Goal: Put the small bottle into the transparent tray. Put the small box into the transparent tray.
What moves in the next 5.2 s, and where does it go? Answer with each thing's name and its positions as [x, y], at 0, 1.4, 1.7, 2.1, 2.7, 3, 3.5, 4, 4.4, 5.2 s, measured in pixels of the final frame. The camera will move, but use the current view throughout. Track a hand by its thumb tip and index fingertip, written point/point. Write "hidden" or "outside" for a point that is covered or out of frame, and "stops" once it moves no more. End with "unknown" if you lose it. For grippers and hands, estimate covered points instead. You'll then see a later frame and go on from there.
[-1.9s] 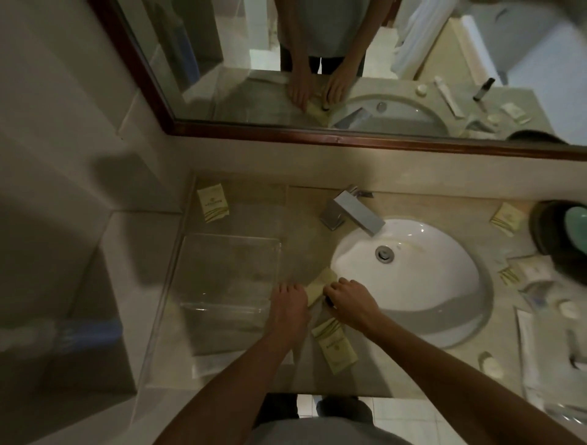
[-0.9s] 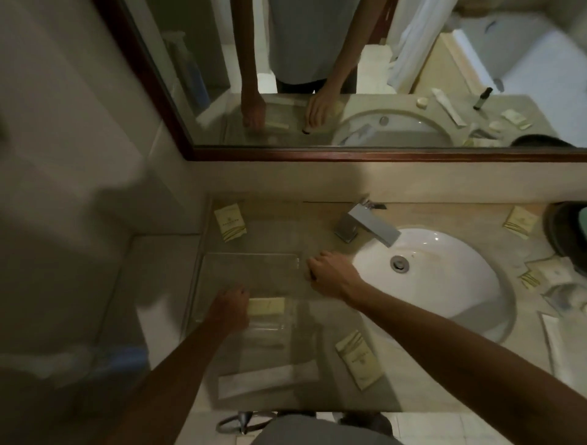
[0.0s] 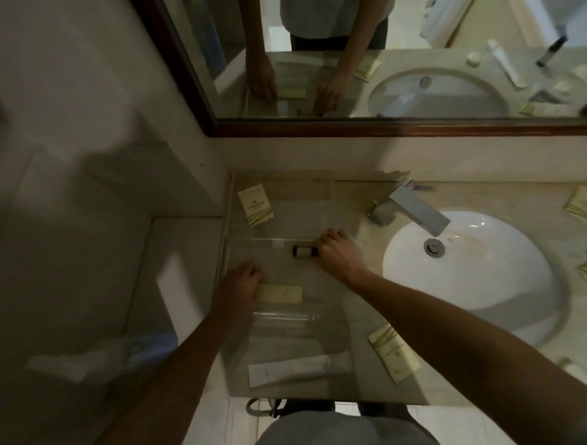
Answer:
clear packet with dark item: outside outside outside outside outside [541, 292] [333, 269] [277, 255] [263, 260] [262, 260]
clear packet with cream card: outside outside outside outside outside outside [370, 266] [312, 272] [285, 262] [271, 258]
left hand: [251, 299]/[256, 284] outside outside outside [579, 307]/outside [536, 304]/[543, 283] [323, 288]/[326, 260] [264, 276]/[262, 246] [248, 264]/[250, 251] [262, 272]/[261, 259]
right hand: [317, 250]/[319, 246] outside outside outside outside outside [375, 287]/[376, 261] [318, 293]/[316, 262] [281, 280]/[291, 246] [266, 268]/[273, 248]

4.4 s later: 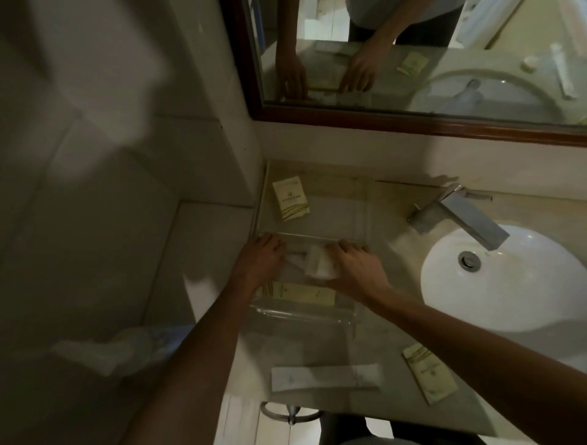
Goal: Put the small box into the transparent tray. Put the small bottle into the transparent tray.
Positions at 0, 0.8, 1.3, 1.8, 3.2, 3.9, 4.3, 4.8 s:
clear packet with dark item: [293, 258] [294, 258] [274, 252] stops
clear packet with cream card: [321, 262] [304, 256] stops
slim yellow box: outside outside outside outside [312, 281] [309, 281] [309, 280] [301, 281]
small black-capped bottle: outside outside outside outside [387, 280] [344, 263] [339, 263] [339, 264]
left hand: [279, 260]/[281, 247] [294, 271]/[293, 256] [452, 287]/[452, 261] outside [295, 284]/[291, 270] [286, 291]/[290, 272] [284, 291]/[293, 270] [281, 297]/[281, 293]
right hand: [317, 281]/[328, 246] [298, 266]/[307, 246] [489, 289]/[487, 282] outside [385, 279]/[390, 284] [348, 269]/[344, 260] [341, 269]/[340, 258] [321, 288]/[321, 279]

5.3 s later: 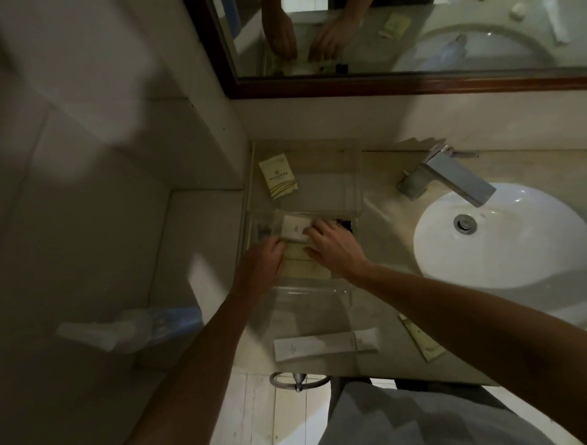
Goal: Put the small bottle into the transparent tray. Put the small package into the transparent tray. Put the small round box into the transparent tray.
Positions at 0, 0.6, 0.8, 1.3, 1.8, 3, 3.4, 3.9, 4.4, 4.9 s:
small yellow striped sachet: [278, 175] [278, 175] [283, 166] [404, 264] [416, 313] [283, 261] stops
small yellow striped sachet: [423, 338] [423, 338] [423, 338] [423, 338] [430, 331] [287, 265] [287, 265] [286, 266] hidden hidden
left hand: [280, 259]/[282, 250] [295, 199]/[271, 182] [295, 179]/[268, 160] [394, 279]/[403, 246] [418, 331]/[429, 305] [282, 270]/[280, 251] [302, 265]/[289, 244] [355, 263]/[348, 239] outside outside
right hand: [307, 250]/[308, 232] [295, 246]/[301, 219] [314, 241]/[318, 223] [438, 251]/[430, 249] [446, 269]/[438, 268] [344, 253]/[339, 234] [342, 246]/[339, 229] [385, 247]/[384, 234] outside outside

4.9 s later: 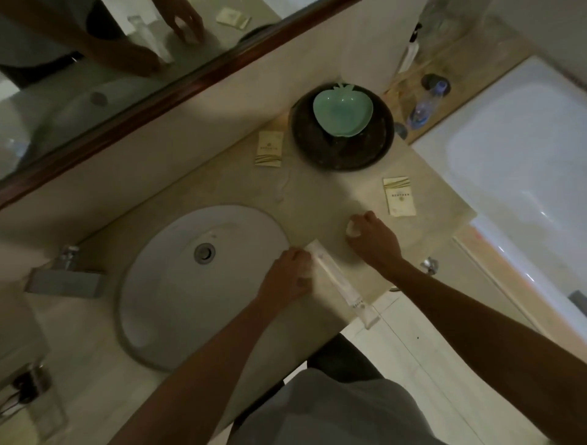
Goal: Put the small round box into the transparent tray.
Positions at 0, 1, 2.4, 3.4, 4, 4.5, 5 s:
clear packet with cream card: outside outside outside outside outside [5, 410] outside
small round white box: [305, 273] [280, 281] [12, 425] stops
small round white box: [354, 228] [308, 260] outside [24, 442] stops
left hand: [311, 284]/[309, 259] [284, 289]/[278, 272] outside outside outside [3, 438]/outside [1, 435]/outside
right hand: [350, 237]/[355, 219] [307, 275]/[306, 253] [26, 444]/[21, 419] outside [27, 405]/[5, 378] [22, 430]/outside [30, 414]/outside

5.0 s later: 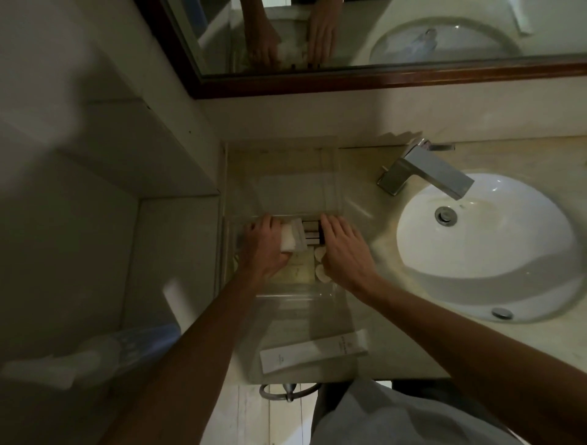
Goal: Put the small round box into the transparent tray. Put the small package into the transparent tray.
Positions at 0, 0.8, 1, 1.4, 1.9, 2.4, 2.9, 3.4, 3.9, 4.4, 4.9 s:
clear packet with cream card: [291, 236] [282, 231] stops
small yellow striped sachet: [272, 266] [272, 266] [272, 266] [269, 263] [247, 262] stops
small yellow striped sachet: outside outside outside outside outside outside outside outside outside [414, 244] [403, 266]
small yellow striped sachet: outside outside outside outside outside outside outside outside outside [417, 243] [405, 264]
long white strip package: hidden hidden hidden hidden outside outside outside outside outside outside [524, 302]
left hand: [290, 256]/[278, 224] [267, 249]/[276, 235] [270, 259]/[271, 242] [253, 278]/[265, 263] [428, 260]/[447, 238] outside outside outside outside [404, 262]/[390, 228] [388, 283]/[380, 258]
right hand: [326, 256]/[324, 214] [328, 279]/[325, 257] [325, 276]/[322, 251] [325, 278]/[321, 254] [491, 264]/[493, 237] outside outside outside outside outside [485, 287]/[481, 277]

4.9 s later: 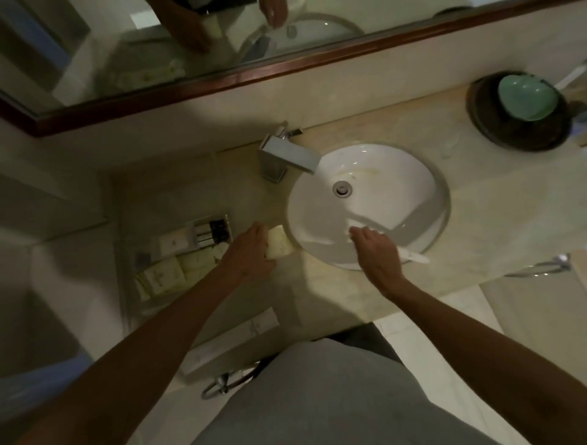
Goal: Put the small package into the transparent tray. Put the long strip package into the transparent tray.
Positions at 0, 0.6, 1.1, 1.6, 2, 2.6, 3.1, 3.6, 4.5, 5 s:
small yellow striped sachet: [276, 243] [216, 263] [202, 268] [176, 269] [176, 269] [183, 275] [179, 271] [190, 278] [190, 278] hidden
small yellow striped sachet: [278, 241] [218, 261] [205, 266] [179, 266] [179, 266] [185, 275] [182, 270] [191, 278] [191, 278] hidden
long white strip package: [390, 246] [284, 263] [260, 262] [232, 277] [231, 266] [179, 257] [160, 244] [177, 250] [171, 261] [182, 259]
long white strip package: [229, 340] [229, 340] [229, 340] [229, 340] [229, 340] [229, 340] [229, 340] [229, 340] [181, 276] [188, 274]
left hand: [276, 261]/[265, 241] [224, 279]/[209, 248] [205, 285]/[198, 253] [189, 292]/[181, 258] [208, 282]/[211, 270] [167, 284]/[162, 257] [144, 271]/[147, 255] [163, 272]/[159, 250] [169, 288]/[150, 261] [187, 281]/[163, 248]
right hand: [359, 242]/[354, 234] [253, 259]/[244, 249] [225, 264]/[214, 250] [284, 245]/[293, 221] [264, 262]/[264, 257] [197, 280]/[208, 261] [202, 286]/[202, 260] [225, 284]/[225, 265] [194, 259]/[195, 231] [193, 273]/[209, 235]

